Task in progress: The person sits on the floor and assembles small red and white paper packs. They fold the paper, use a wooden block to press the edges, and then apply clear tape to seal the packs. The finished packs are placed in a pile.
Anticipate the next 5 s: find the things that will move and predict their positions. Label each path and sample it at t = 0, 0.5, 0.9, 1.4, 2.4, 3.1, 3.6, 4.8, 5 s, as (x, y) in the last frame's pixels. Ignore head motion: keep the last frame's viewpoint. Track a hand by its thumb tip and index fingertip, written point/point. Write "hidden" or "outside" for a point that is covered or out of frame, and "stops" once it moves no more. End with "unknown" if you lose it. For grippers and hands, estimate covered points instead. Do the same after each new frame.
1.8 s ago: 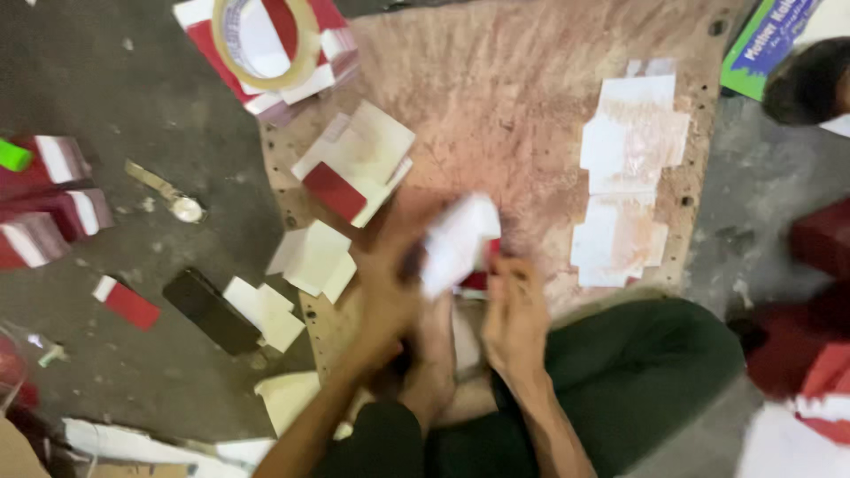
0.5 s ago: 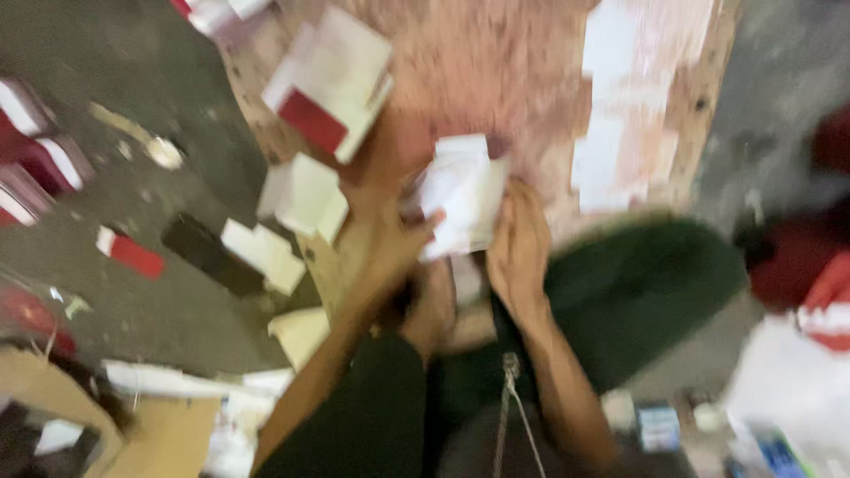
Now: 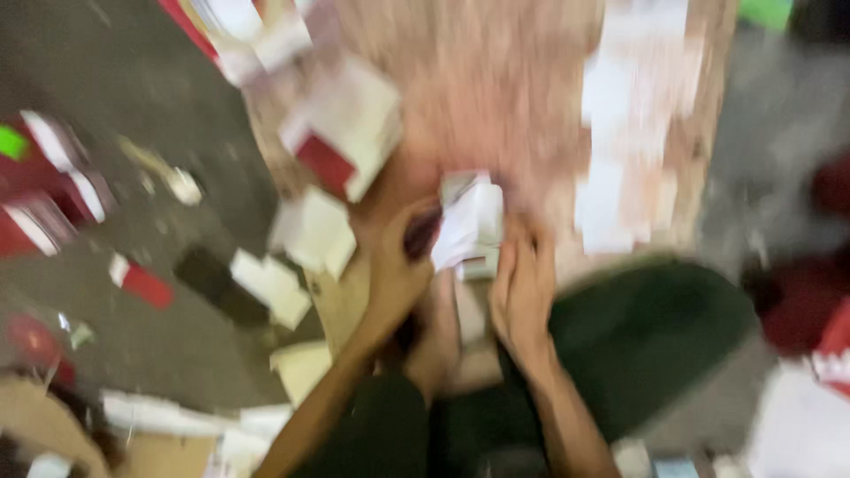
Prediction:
stack of red and white paper pack blanks: (464, 227) (464, 241) (467, 240) (465, 231) (465, 240) (471, 246) (473, 239) (457, 223) (461, 242)
left hand: (442, 241)/(430, 206) (446, 232)/(435, 202) (452, 272)/(446, 243) (444, 247)/(436, 223) (432, 225)/(416, 196) (440, 230)/(427, 199) (446, 228)/(434, 198) (439, 229)/(411, 196) (449, 243)/(421, 214)
right hand: (509, 232)/(509, 209) (500, 253)/(492, 227) (507, 262)/(509, 239) (508, 239)/(512, 213) (503, 242)/(501, 212) (509, 250)/(511, 222) (498, 245)/(500, 223) (485, 237)/(489, 214) (498, 243)/(505, 214)

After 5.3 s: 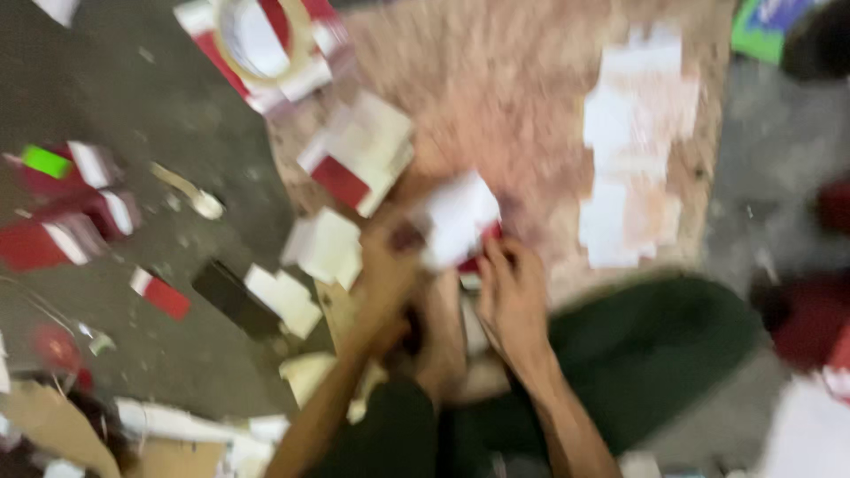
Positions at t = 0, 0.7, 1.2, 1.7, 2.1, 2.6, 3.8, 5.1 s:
stack of red and white paper pack blanks: (458, 223) (461, 239) (457, 214) (460, 206) (467, 231) (440, 227) (441, 207) (458, 235)
left hand: (429, 210)/(405, 197) (432, 228)/(419, 213) (439, 212)/(418, 188) (447, 219)/(414, 203) (450, 224)/(425, 210) (431, 239)/(421, 237) (425, 219)/(411, 209) (430, 234)/(414, 233)
right hand: (484, 249)/(488, 224) (485, 247)/(491, 213) (473, 236)/(483, 202) (473, 243)/(486, 209) (492, 250)/(494, 232) (489, 275)/(488, 247) (476, 263)/(483, 239) (499, 239)/(505, 231)

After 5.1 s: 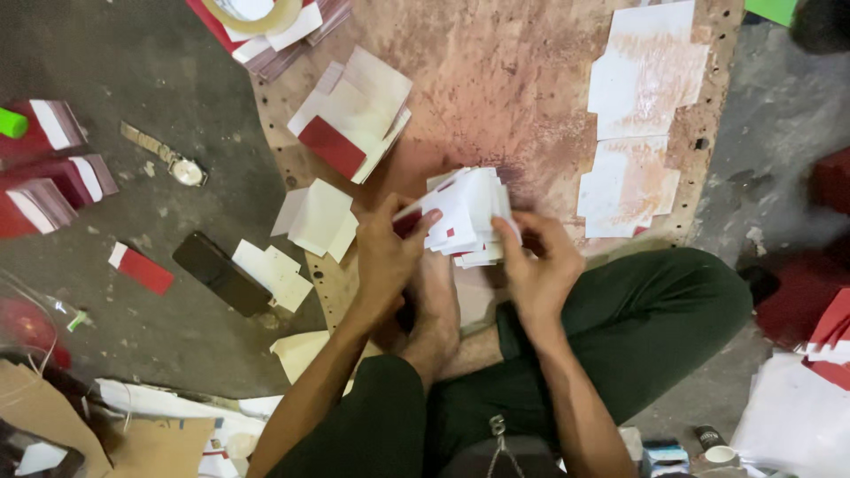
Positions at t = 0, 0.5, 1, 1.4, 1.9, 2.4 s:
stack of red and white paper pack blanks: (461, 215) (446, 186) (460, 177) (450, 188) (459, 195) (467, 185)
left hand: (432, 213)/(416, 212) (424, 196)/(415, 190) (409, 196)/(401, 188) (430, 197)/(426, 182) (447, 209)/(428, 167) (472, 246)/(471, 199)
right hand: (503, 220)/(509, 213) (482, 238)/(486, 223) (478, 245)/(486, 221) (478, 227)/(484, 207) (480, 229)/(476, 205) (490, 167)/(496, 148)

